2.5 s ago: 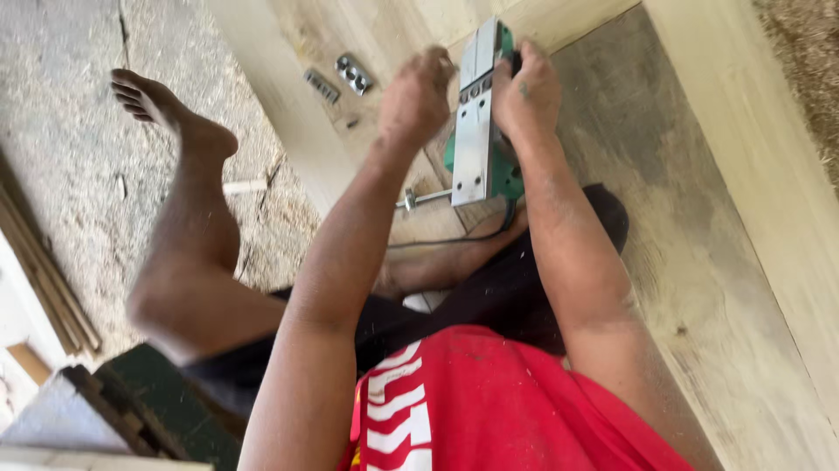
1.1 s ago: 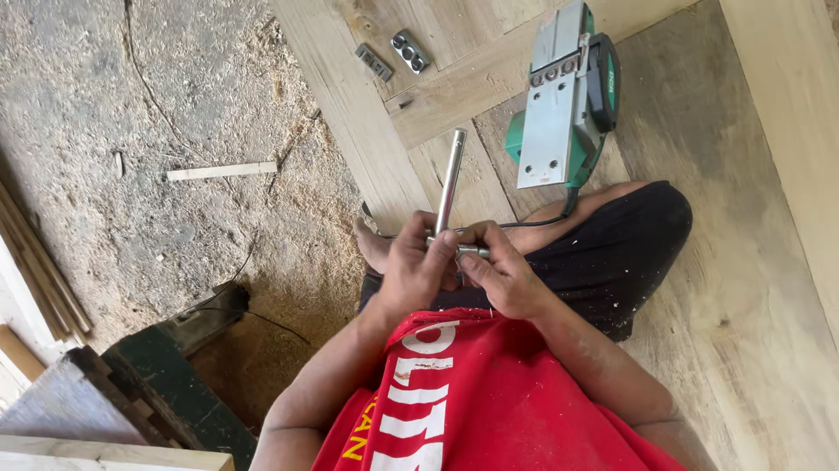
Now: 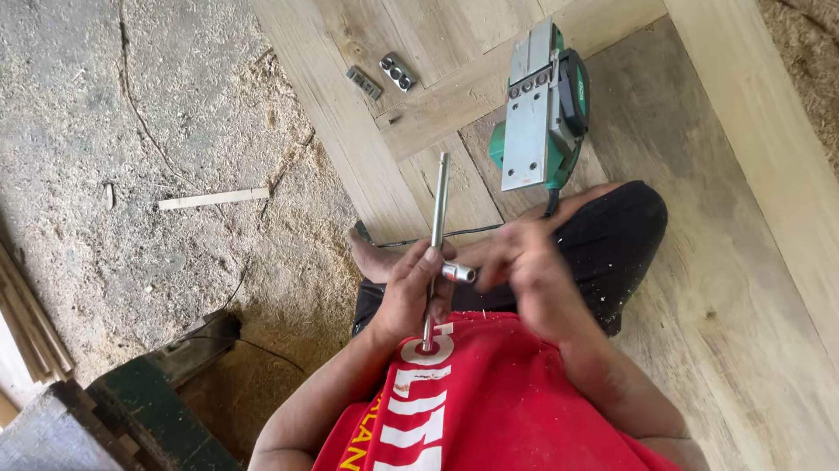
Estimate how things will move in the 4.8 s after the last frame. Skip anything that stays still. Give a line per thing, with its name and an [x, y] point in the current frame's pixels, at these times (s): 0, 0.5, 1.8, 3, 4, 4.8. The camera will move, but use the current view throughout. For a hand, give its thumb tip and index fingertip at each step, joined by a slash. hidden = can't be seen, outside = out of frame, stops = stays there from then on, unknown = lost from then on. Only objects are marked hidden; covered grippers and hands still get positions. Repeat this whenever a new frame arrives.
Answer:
green and silver electric planer: [540, 113] [540, 113] [538, 126] [513, 150] stops
metal T-handle wrench: [435, 251] [431, 244] [506, 88] [476, 123] [474, 135] [457, 129]
left hand: [437, 251]/[455, 255] [441, 247]/[448, 246] [521, 76]/[512, 74] [473, 86]/[490, 104] [484, 129]/[480, 118] [469, 112]/[472, 132]
right hand: [535, 255]/[510, 228] [536, 198]/[534, 179] [532, 95]/[555, 36] [509, 90]/[519, 78] [508, 94]/[515, 81] [505, 96]/[509, 81]

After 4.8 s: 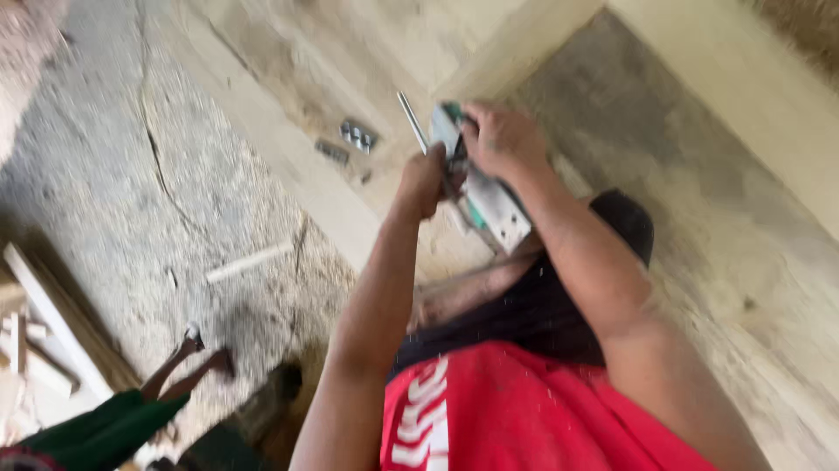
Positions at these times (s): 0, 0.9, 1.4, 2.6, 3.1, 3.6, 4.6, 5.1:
metal T-handle wrench: [434, 161] [440, 185] [440, 162] [404, 159] [442, 188] [433, 174] [446, 161] [442, 153]
left hand: [440, 144]/[450, 159] [449, 183]/[449, 171] [451, 165]/[439, 164] [427, 162]/[424, 161] [452, 180]/[450, 168] [443, 173]/[442, 154] [443, 164]/[457, 147] [426, 128]/[442, 140]

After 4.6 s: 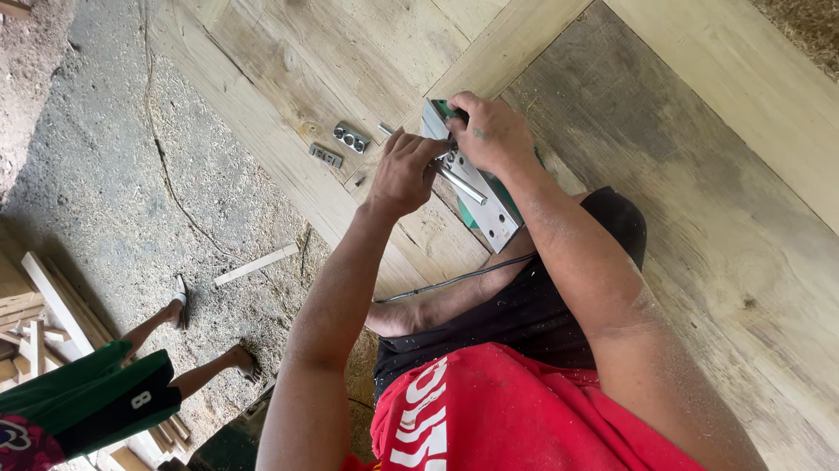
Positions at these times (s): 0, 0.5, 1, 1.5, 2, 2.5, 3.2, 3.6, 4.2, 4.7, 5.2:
metal T-handle wrench: [434, 164] [431, 155] [400, 205] stops
left hand: [434, 166]/[448, 148] [417, 130]/[434, 142] [409, 184]/[394, 173] [458, 143]/[453, 136] [459, 142]/[452, 143] [453, 138]/[446, 144] [443, 159]/[437, 152] [447, 159]/[441, 162] [446, 163]/[440, 159] [451, 148]/[443, 143] [452, 151]/[447, 142]

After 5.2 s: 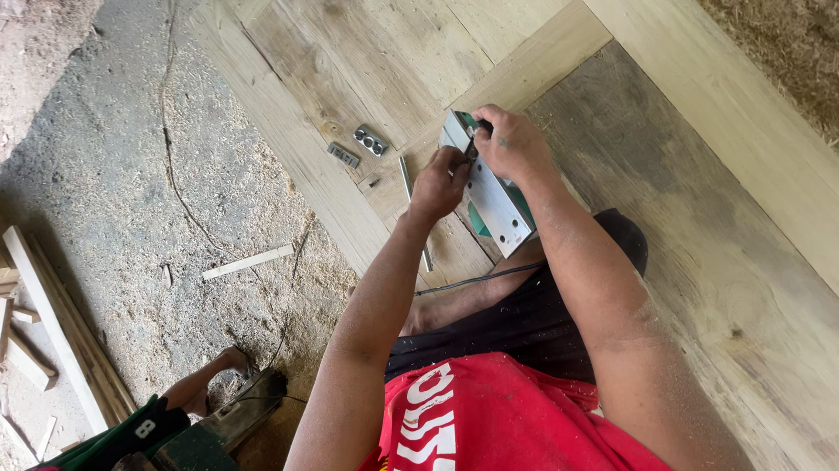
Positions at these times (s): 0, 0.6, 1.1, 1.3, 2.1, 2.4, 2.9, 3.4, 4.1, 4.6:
green and silver electric planer: [489, 184] [490, 184] [487, 183] [493, 165] [493, 165] [493, 165] [485, 184] [483, 185] stops
metal T-handle wrench: [414, 208] [414, 208] [415, 215] [415, 261] [384, 207] [416, 239] stops
small chrome socket: hidden hidden [427, 210] [435, 213] [475, 229] [461, 235] [458, 170] hidden hidden hidden
left hand: [467, 166]/[463, 157] [466, 164]/[458, 160] [426, 212]/[405, 199] [434, 240]/[448, 235] [406, 220]/[396, 217] [448, 235]/[459, 224] [453, 171]/[459, 152] [456, 152]/[443, 168] [451, 145]/[445, 167] [459, 156]/[446, 154]
right hand: [477, 132]/[477, 116] [476, 130]/[478, 115] [474, 133]/[478, 104] [429, 220]/[424, 185] [476, 244]/[477, 230] [455, 248]/[456, 207] [481, 130]/[486, 112] [468, 135]/[480, 113] stops

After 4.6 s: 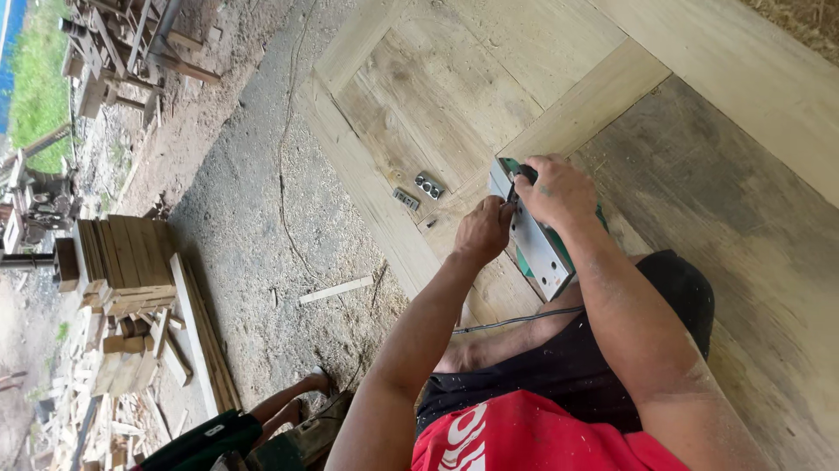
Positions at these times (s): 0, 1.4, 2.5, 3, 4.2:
left hand: [511, 203]/[501, 200] [502, 217]/[500, 200] [503, 218]/[504, 212] [512, 204]/[508, 201] [505, 199]/[499, 219]

